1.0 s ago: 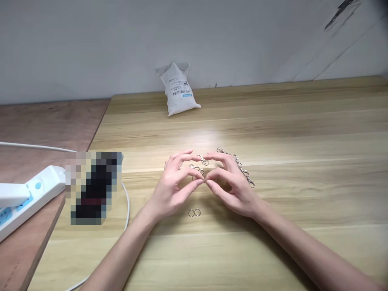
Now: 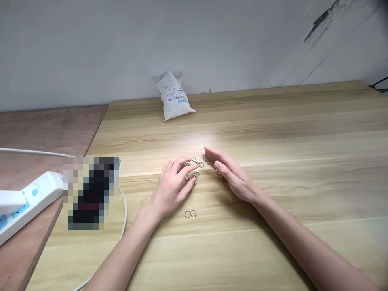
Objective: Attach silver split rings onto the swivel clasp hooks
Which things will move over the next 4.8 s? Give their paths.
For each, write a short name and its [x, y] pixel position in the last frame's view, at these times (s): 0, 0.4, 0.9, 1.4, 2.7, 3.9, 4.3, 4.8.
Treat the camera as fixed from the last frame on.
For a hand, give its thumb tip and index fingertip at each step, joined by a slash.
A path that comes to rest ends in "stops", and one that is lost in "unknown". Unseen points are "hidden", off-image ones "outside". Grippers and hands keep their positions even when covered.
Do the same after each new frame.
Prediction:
silver split ring: [193, 213] [193, 213] [193, 213] [193, 213] [193, 213] [197, 214] [201, 217] [174, 174]
silver swivel clasp: hidden [219, 182] [221, 182] [221, 182] [220, 185] hidden hidden [202, 178]
left hand: [192, 178]/[197, 168] [203, 189]/[209, 172] [196, 177]/[198, 163] [205, 184]/[209, 170] [175, 213]/[179, 192] [194, 211]/[194, 214] [198, 210]/[197, 215] [173, 177]/[176, 178]
right hand: [217, 163]/[206, 149] [226, 173]/[216, 166] [242, 169]/[234, 160] [241, 215]/[230, 197] [230, 197]/[222, 187] [221, 178]/[219, 184] [218, 179]/[215, 182] [206, 180]/[203, 182]

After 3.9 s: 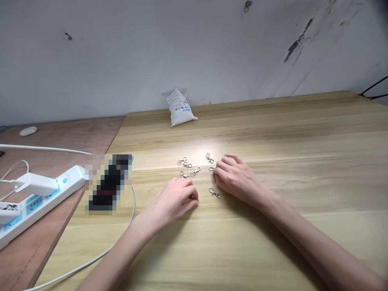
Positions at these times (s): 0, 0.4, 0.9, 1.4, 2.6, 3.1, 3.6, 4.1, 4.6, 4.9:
silver split ring: [197, 202] [200, 202] [177, 163] [187, 176] [194, 177] [192, 177] [220, 151] [227, 147] stops
silver swivel clasp: [182, 161] [182, 161] [182, 161] [182, 161] [182, 161] [182, 161] [182, 161] [180, 163] [174, 164] [177, 164]
silver swivel clasp: [185, 175] [185, 175] [185, 175] [185, 175] [185, 175] [185, 175] [185, 175] [185, 179] [167, 181] [167, 181]
silver swivel clasp: [178, 180] [178, 180] [178, 180] [178, 180] [178, 180] [178, 180] [178, 180] [171, 174] [153, 183] [152, 183]
silver swivel clasp: hidden hidden [201, 167] [194, 175] [196, 178] [194, 178] [223, 151] [229, 147] stops
left hand: [195, 200]/[195, 203] [198, 198]/[197, 202] [177, 166]/[179, 168] [184, 174]/[186, 176] [191, 178]/[191, 179] [190, 180]/[190, 180] [179, 174]/[180, 169] [178, 174]/[178, 175] [160, 179]/[157, 166] [183, 180]/[182, 163]
right hand: [219, 171]/[217, 177] [215, 170]/[213, 173] [204, 168]/[202, 171] [199, 177]/[196, 178] [199, 179]/[194, 180] [199, 179]/[195, 182] [225, 152]/[224, 158] [231, 146]/[228, 150] stops

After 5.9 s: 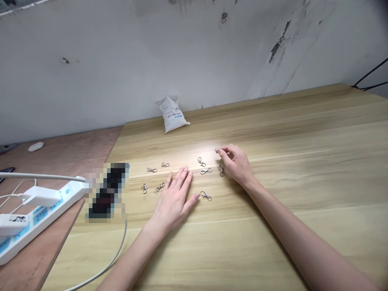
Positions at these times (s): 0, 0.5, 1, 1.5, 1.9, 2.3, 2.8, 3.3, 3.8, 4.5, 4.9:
silver split ring: [183, 205] [183, 205] [183, 205] [183, 205] [183, 206] [190, 212] stops
silver split ring: [217, 150] [216, 151] [209, 155] hidden hidden hidden hidden hidden hidden hidden hidden
silver swivel clasp: [206, 171] [195, 168] [189, 168] [189, 168] [189, 168] [189, 168] [189, 168] [189, 168] [190, 167] [187, 165] [187, 165]
silver swivel clasp: [144, 188] [144, 188] [144, 188] [144, 188] [144, 188] [144, 188] [148, 185] [150, 185] stops
silver swivel clasp: [219, 151] [218, 152] [213, 156] [210, 160] stops
left hand: [196, 193]/[193, 170] [197, 188]/[195, 167] [180, 197]/[183, 177] [177, 208]/[181, 200] [178, 217]/[184, 203] [178, 226]/[183, 207] [170, 207]/[163, 186] [174, 180]/[168, 165] [197, 184]/[196, 166] [183, 177]/[177, 155] [160, 192]/[148, 170]
right hand: [219, 150]/[218, 155] [219, 150]/[217, 156] [212, 156]/[209, 157] [215, 155]/[210, 153] [217, 157]/[211, 157] [216, 159]/[212, 160] [215, 160]/[211, 161] [215, 161]/[211, 162] [214, 161]/[210, 161] [213, 160]/[210, 157] [213, 160]/[210, 157]

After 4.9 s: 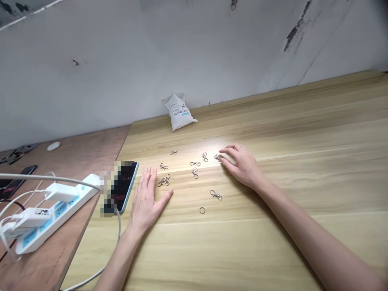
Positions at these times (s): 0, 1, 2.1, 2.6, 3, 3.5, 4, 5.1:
silver swivel clasp: [195, 163] [195, 163] [195, 163] [195, 163] [195, 164] [191, 172] stops
silver swivel clasp: [161, 183] [165, 191] hidden [161, 209] stops
left hand: [169, 190]/[156, 168] [175, 191]/[166, 170] [184, 180]/[180, 161] [200, 201]/[198, 176] [205, 182]/[203, 164] [209, 228]/[211, 195] [204, 251]/[208, 218] unknown

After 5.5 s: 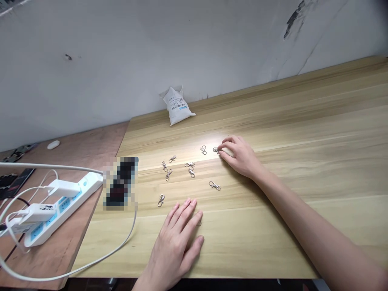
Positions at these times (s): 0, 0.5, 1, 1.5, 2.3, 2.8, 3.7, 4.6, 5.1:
silver swivel clasp: [216, 150] [216, 150] [216, 150] [216, 150] [216, 150] [208, 153] hidden hidden hidden
left hand: [194, 234]/[203, 213] [194, 234]/[203, 213] [195, 234]/[203, 214] [195, 233]/[203, 213] [199, 209]/[195, 192] [189, 208]/[187, 210] [189, 238]/[198, 217] [218, 228]/[221, 200] [225, 206]/[220, 179]
right hand: [221, 151]/[218, 152] [221, 152]/[219, 151] [221, 151]/[218, 152] [221, 152]/[218, 151] [221, 151]/[218, 152] [208, 166]/[206, 162] [211, 161]/[208, 161] stops

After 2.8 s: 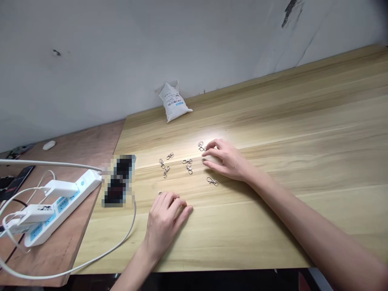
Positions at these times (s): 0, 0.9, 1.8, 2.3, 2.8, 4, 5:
silver swivel clasp: [170, 156] [170, 156] [170, 156] [170, 156] [170, 156] [170, 155] [178, 151]
silver swivel clasp: [162, 163] [162, 163] [162, 163] [162, 163] [162, 163] [161, 160] [175, 156]
silver swivel clasp: [160, 193] [160, 193] [160, 193] [160, 193] [160, 193] hidden [128, 208]
left hand: [187, 204]/[185, 206] [187, 233]/[196, 212] [215, 223]/[218, 195] [222, 201]/[217, 175] [223, 182]/[215, 160] [183, 180]/[180, 160] [165, 187]/[156, 169]
right hand: [205, 162]/[203, 158] [208, 157]/[205, 157] [208, 157]/[205, 157] [209, 157]/[206, 158] [209, 153]/[205, 156] [211, 151]/[203, 149] [213, 158]/[213, 142]

